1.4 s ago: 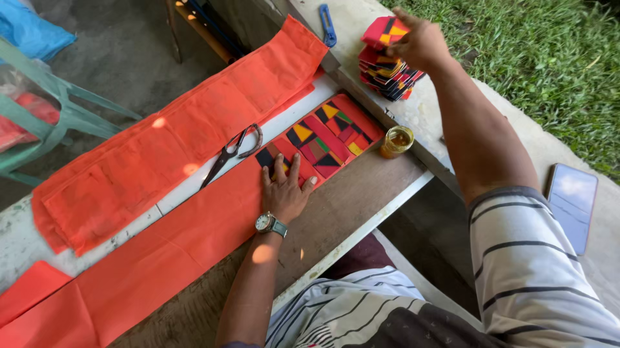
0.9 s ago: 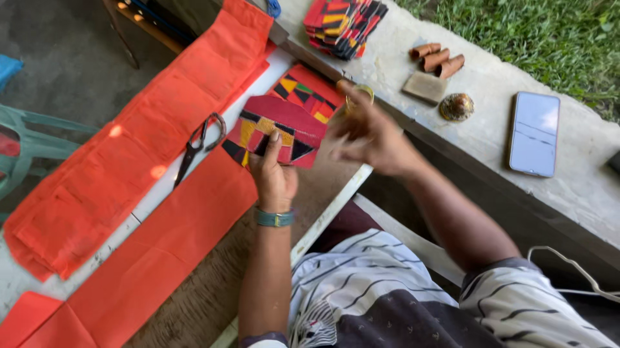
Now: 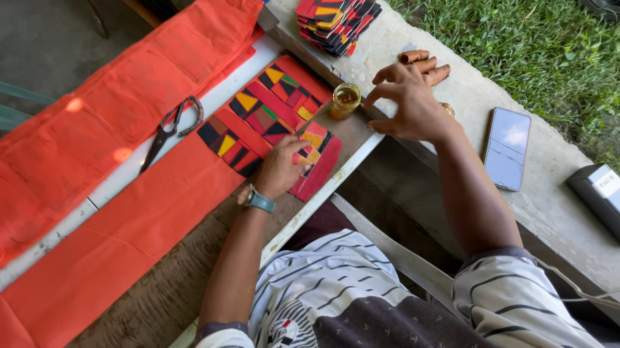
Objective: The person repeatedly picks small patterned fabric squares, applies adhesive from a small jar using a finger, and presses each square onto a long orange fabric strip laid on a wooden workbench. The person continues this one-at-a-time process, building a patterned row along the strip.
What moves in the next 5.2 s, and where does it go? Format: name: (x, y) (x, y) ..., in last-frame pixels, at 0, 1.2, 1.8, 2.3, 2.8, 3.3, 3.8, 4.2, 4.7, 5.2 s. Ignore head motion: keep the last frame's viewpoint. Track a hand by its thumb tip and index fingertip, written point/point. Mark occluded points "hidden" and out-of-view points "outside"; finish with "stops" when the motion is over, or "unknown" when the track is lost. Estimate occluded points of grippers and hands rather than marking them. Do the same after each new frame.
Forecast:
crimson patchwork fabric square with yellow and black shapes: (314, 160) (315, 153) (292, 148) (300, 143) (298, 143) (300, 142) (315, 158) (316, 153) stops
left hand: (307, 168)/(309, 142) (306, 167)/(310, 137) (295, 176)/(285, 159) (304, 164)/(311, 149) (305, 167)/(311, 150) (306, 166)/(311, 149) (308, 170)/(316, 158) (304, 172)/(315, 153) stops
right hand: (375, 131)/(368, 104) (343, 222)/(314, 182) (355, 127)/(348, 101) (383, 150)/(363, 125) (358, 180)/(332, 150) (358, 183)/(336, 162) (353, 115)/(348, 100) (367, 183)/(345, 132) (356, 199)/(334, 155) (346, 218)/(319, 176)

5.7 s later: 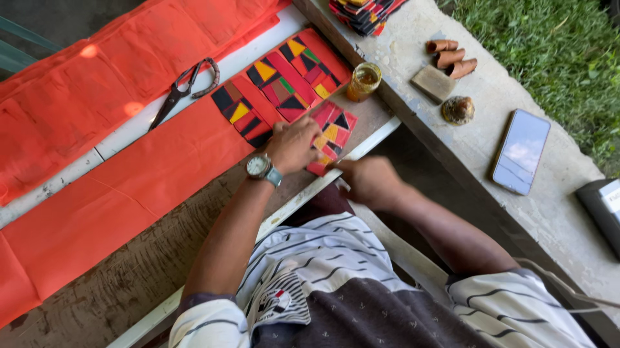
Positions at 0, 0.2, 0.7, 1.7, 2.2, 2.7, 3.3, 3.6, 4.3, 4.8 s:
crimson patchwork fabric square with yellow and black shapes: (328, 136) (325, 156) (297, 110) (295, 137) (298, 139) (296, 137) (298, 139) stops
left hand: (319, 163)/(319, 133) (315, 190)/(321, 156) (290, 122)/(295, 104) (305, 159)/(314, 153) (310, 164)/(316, 150) (310, 163)/(315, 150) (318, 156)/(314, 140) (295, 268)/(313, 250) (308, 166)/(311, 159) (300, 147)/(309, 146)
right hand: (346, 179)/(334, 154) (375, 110)/(372, 75) (370, 109)/(362, 80) (310, 125)/(298, 117) (301, 116)/(278, 117) (329, 131)/(315, 130) (376, 95)/(366, 80) (371, 114)/(361, 92) (353, 183)/(330, 149) (353, 188)/(325, 161)

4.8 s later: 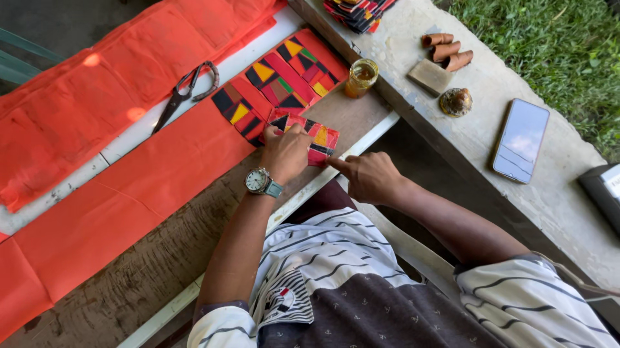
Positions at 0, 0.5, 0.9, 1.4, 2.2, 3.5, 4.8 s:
crimson patchwork fabric square with yellow and black shapes: (303, 137) (302, 137) (303, 138) (312, 159) (217, 136) (217, 137) (206, 132)
left hand: (302, 146)/(311, 145) (305, 146)/(312, 143) (303, 145)/(310, 145) (236, 118)/(219, 103) (204, 125)/(174, 107) (218, 129)/(180, 113) (168, 74)/(188, 84)
right hand: (355, 185)/(327, 159) (345, 180)/(327, 150) (347, 192)/(334, 161) (343, 172)/(326, 142) (284, 131)/(309, 72) (260, 151)/(280, 88) (281, 136)/(288, 90)

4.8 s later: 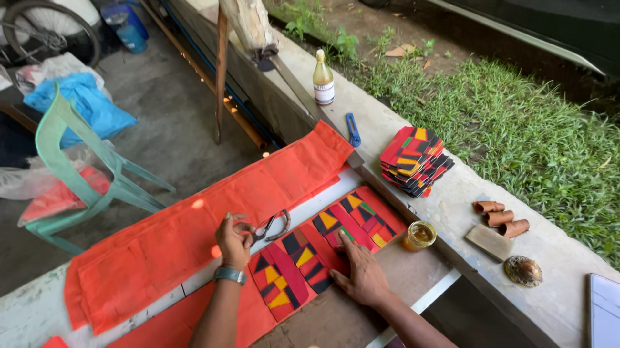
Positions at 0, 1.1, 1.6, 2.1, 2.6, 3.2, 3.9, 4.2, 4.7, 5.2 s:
red-orange patchwork fabric square with a green triangle: hidden hidden (444, 202) (444, 202) (444, 202) (444, 202) (444, 202) (444, 202) (448, 185) (349, 293)
left hand: (244, 211)/(257, 218) (300, 234)/(316, 239) (300, 252)/(313, 258) (267, 275)/(280, 279) (246, 246)/(262, 251) (269, 207)/(280, 219) (315, 252)/(293, 228) (301, 272)/(284, 245) (298, 276)/(270, 244) (325, 257)/(331, 248)
right hand: (333, 272)/(343, 230) (345, 260)/(352, 222) (343, 260)/(351, 222) (345, 260)/(346, 225) (348, 261)/(351, 226) (352, 263)/(355, 228) (353, 265)/(353, 236) (453, 201)/(474, 165) (478, 169)/(502, 136) (382, 312)/(373, 274)

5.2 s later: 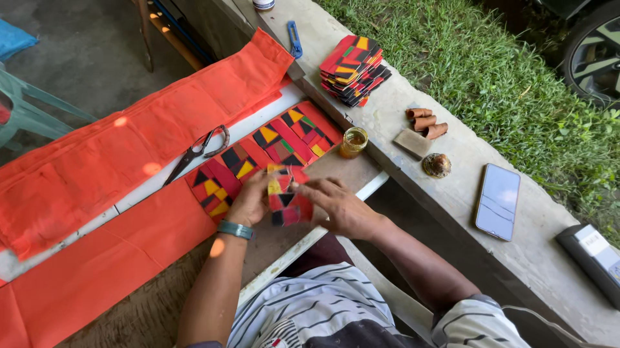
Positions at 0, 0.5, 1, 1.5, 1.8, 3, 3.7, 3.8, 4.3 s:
red-orange patchwork fabric square with a green triangle: (289, 194) (306, 194) (310, 195) (307, 188) (307, 189) (310, 187) (301, 183) stops
left hand: (272, 176)/(279, 169) (307, 201)/(305, 159) (312, 201)/(311, 159) (309, 193)/(308, 157) (307, 192)/(307, 156) (310, 189)/(306, 153) (311, 193)/(319, 185) (311, 196)/(319, 188) (307, 196)/(321, 185)
right hand: (322, 214)/(313, 180) (354, 167)/(354, 142) (357, 167)/(354, 141) (381, 173)/(372, 149) (361, 210)/(342, 174) (325, 251)/(307, 219) (355, 225)/(338, 179) (356, 221)/(336, 179) (353, 227)/(331, 204)

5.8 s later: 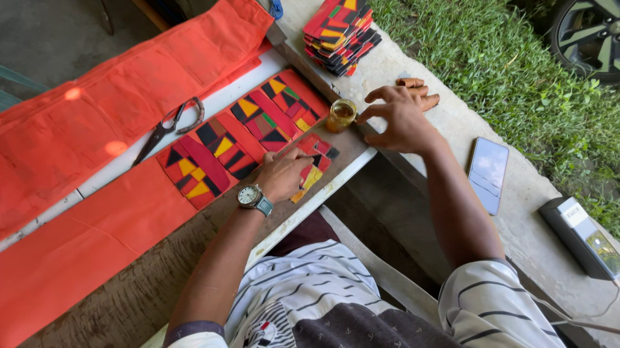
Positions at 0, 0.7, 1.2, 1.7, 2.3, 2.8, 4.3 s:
red-orange patchwork fabric square with a green triangle: (310, 165) (309, 164) (310, 164) (309, 164) (312, 162) (311, 180) (286, 156)
left hand: (299, 181)/(311, 162) (290, 177)/(310, 162) (292, 177)/(311, 161) (294, 181)/(309, 161) (297, 176)/(308, 159) (309, 197)/(308, 172) (300, 171)/(301, 162)
right hand: (371, 143)/(360, 117) (343, 197)/(322, 171) (351, 126)/(342, 111) (336, 218)/(319, 173) (330, 212)/(311, 188) (346, 139)/(338, 112) (338, 199)/(318, 165)

